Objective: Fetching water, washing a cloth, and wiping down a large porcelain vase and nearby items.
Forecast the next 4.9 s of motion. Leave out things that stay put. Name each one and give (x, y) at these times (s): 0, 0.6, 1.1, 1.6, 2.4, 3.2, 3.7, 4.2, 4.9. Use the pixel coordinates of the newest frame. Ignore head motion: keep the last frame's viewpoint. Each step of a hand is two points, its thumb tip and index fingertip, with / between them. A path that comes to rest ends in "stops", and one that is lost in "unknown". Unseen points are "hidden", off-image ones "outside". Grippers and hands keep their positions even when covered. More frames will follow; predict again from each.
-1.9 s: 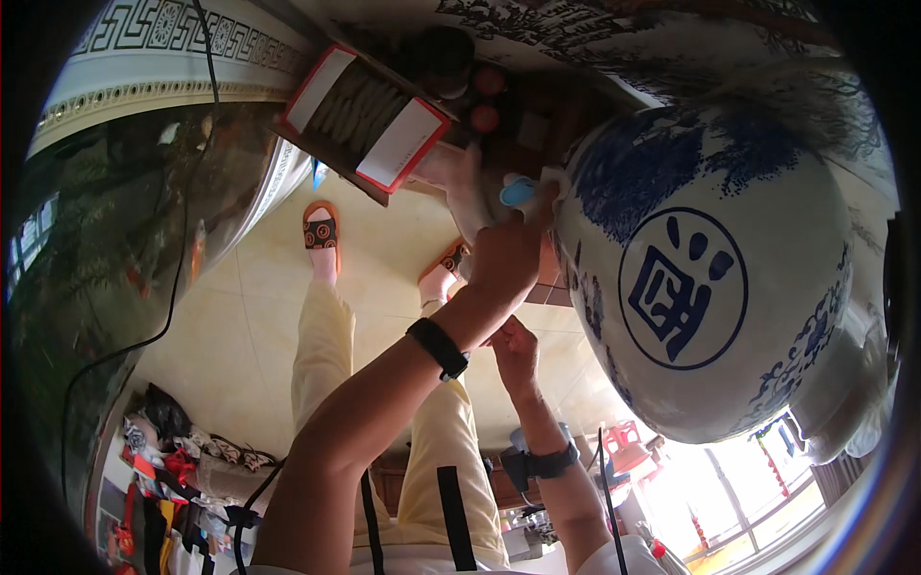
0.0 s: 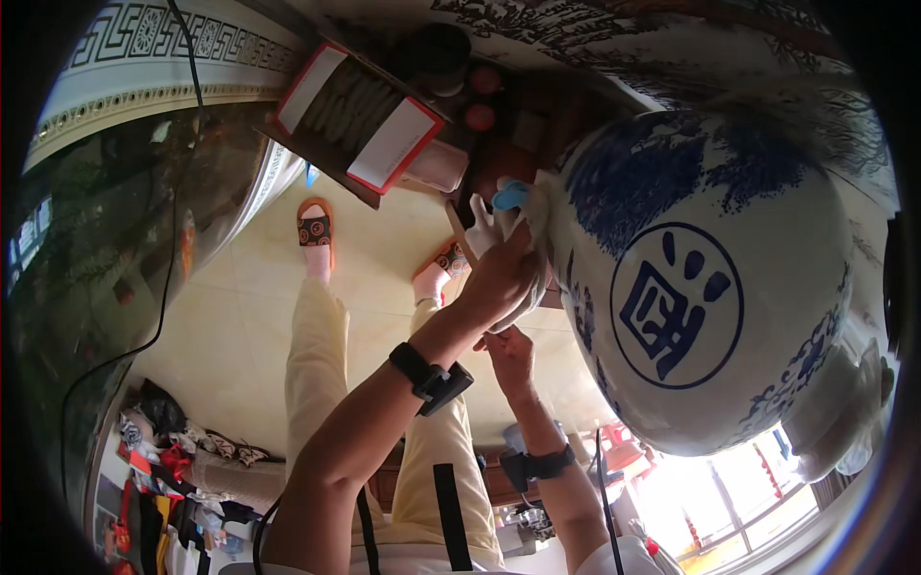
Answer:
white cleaning cloth: (515, 252) (520, 249) (464, 214) (499, 219) (509, 262) (519, 273) (520, 272) (506, 258) (513, 263)
left hand: (536, 256)/(534, 231) (534, 237)/(540, 215) (514, 244)/(533, 218) (536, 230)/(537, 199) (539, 253)/(537, 232) (537, 257)/(539, 224) (539, 260)/(539, 237) (547, 239)/(543, 219) (527, 247)/(528, 225)

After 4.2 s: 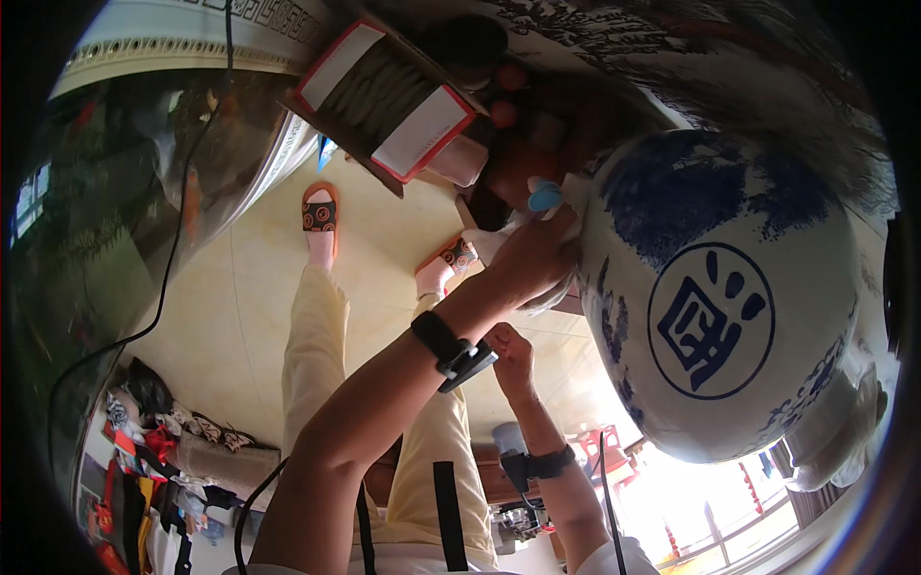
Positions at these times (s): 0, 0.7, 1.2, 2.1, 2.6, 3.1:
white cleaning cloth: (530, 259) (534, 265) (530, 254) (502, 227) (579, 343) (766, 185)
left hand: (572, 244)/(569, 223) (550, 250)/(551, 227) (566, 261)/(561, 237) (560, 255)/(565, 225) (592, 314)/(601, 278) (780, 299)/(774, 218)
right hand: (487, 335)/(481, 327) (485, 332)/(480, 329) (484, 339)/(478, 328) (474, 337)/(473, 327) (507, 388)/(506, 382) (705, 443)/(730, 417)

